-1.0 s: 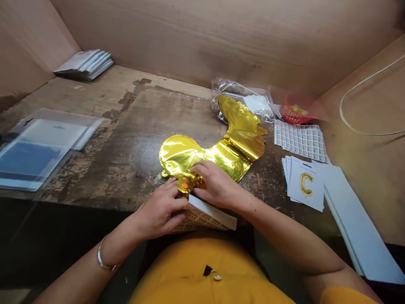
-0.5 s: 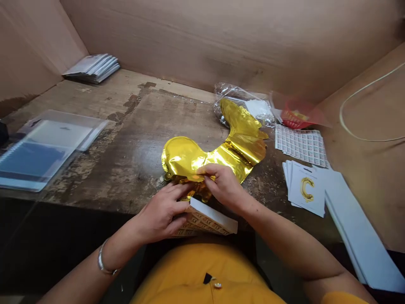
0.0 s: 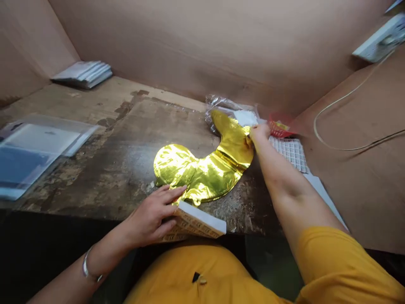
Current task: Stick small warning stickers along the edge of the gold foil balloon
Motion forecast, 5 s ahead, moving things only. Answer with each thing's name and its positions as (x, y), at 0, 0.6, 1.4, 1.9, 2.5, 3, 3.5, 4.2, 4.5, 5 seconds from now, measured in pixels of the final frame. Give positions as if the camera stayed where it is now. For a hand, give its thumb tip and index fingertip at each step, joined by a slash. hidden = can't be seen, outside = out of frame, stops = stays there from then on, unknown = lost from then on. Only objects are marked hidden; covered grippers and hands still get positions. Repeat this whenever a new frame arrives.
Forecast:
sheet of CE warning stickers: (193, 225) (185, 224) (179, 229) (180, 227) (177, 233) (178, 229) (190, 229) (189, 228) (188, 226) (184, 228)
gold foil letter balloon: (220, 149) (231, 136) stops
left hand: (173, 217)/(183, 216) (180, 229)/(177, 219) (180, 220)/(177, 221) (181, 221)/(177, 220) (184, 221)/(179, 220) (179, 216)/(177, 217) (170, 220)/(177, 220) (170, 221)/(177, 221) (170, 221)/(177, 221) (166, 223)/(173, 221)

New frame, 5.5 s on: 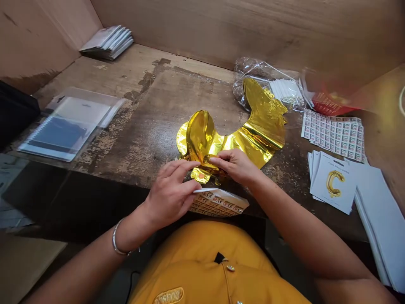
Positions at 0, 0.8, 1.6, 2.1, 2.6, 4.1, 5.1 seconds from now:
sheet of CE warning stickers: (214, 203) (217, 203) hidden hidden hidden (231, 210) (232, 211)
gold foil letter balloon: (225, 145) (243, 112) (266, 112) stops
right hand: (208, 159)/(220, 171) (261, 112)/(260, 115) unknown

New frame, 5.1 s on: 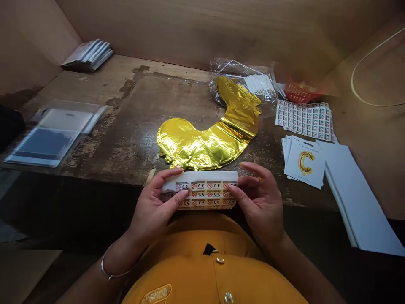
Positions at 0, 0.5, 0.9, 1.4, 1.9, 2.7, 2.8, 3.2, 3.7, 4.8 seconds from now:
sheet of CE warning stickers: (201, 191) (202, 190) (199, 204) (195, 199) (189, 193) (188, 189) (189, 189) (190, 191) (185, 188) (179, 210)
left hand: (188, 190)/(183, 174) (183, 190)/(183, 189) (182, 191)/(180, 194) (180, 189)/(174, 191) (178, 188)/(175, 186) (176, 184)/(175, 185) stops
right hand: (230, 187)/(238, 167) (228, 191)/(225, 187) (228, 188)/(227, 189) (225, 187)/(219, 191) (218, 186)/(212, 189) (213, 176)/(209, 174) (214, 176)/(209, 174) (215, 179)/(209, 176) (206, 178)/(209, 182) (207, 188)/(201, 187)

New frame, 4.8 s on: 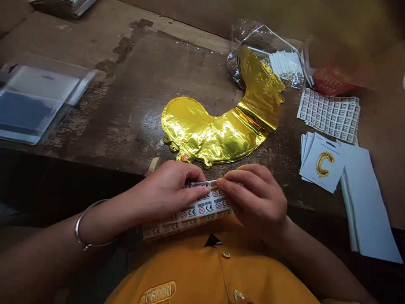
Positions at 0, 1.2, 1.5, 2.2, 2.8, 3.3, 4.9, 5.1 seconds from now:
sheet of CE warning stickers: (189, 211) (180, 214) (180, 207) (175, 204) (175, 204) (171, 201) (177, 196) (178, 193)
gold foil letter balloon: (218, 137) (218, 137) (218, 137) (218, 137) (218, 137) (218, 137) (217, 109) (235, 101)
left hand: (210, 190)/(205, 195) (204, 185)/(196, 191) (179, 178)/(183, 182) (179, 173)/(182, 177) (180, 174)/(183, 177) (175, 175)/(172, 180) (190, 169)/(187, 174) (189, 168)/(186, 174)
right hand: (224, 188)/(217, 187) (222, 188)/(213, 188) (218, 139)/(218, 142) (191, 145)/(194, 150) (196, 143)/(199, 139) (193, 162)/(185, 155) (231, 109)/(232, 111) unknown

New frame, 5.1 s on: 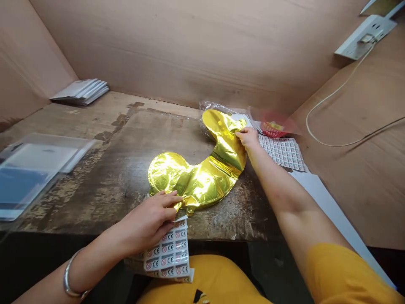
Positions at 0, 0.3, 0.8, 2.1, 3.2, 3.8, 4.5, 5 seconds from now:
sheet of CE warning stickers: (165, 252) (164, 251) (169, 254) (162, 273) (160, 265) (167, 263) (166, 263) (165, 267)
gold foil letter balloon: (208, 154) (225, 143) stops
left hand: (175, 220)/(172, 227) (175, 221)/(173, 227) (169, 232)/(170, 229) (172, 235)/(171, 240) (157, 229)/(160, 229) (163, 229)/(167, 232) (165, 228)/(169, 228) (164, 231)/(166, 232)

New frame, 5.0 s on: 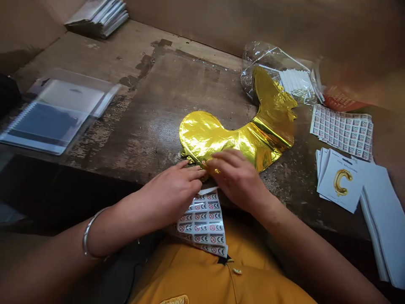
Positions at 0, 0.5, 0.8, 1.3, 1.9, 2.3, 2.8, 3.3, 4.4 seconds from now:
sheet of CE warning stickers: (199, 223) (201, 224) (203, 224) (202, 220) (208, 217) (204, 218) (201, 217) (195, 210) (193, 209)
gold foil letter balloon: (234, 142) (237, 143) (231, 143) (250, 105) (277, 108) stops
left hand: (198, 191)/(199, 193) (194, 190)/(192, 195) (206, 191)/(203, 195) (205, 187)/(202, 194) (206, 187)/(207, 192) (203, 196)/(199, 193) (204, 194)/(205, 195) (203, 195)/(200, 195) (201, 199)/(197, 195)
right hand: (217, 164)/(208, 158) (215, 159)/(221, 167) (222, 145)/(225, 154) (267, 114)/(267, 117) (227, 170)/(226, 159) (220, 195)/(220, 198) (211, 185)/(210, 186) (215, 198)/(206, 197) (208, 190)/(204, 189)

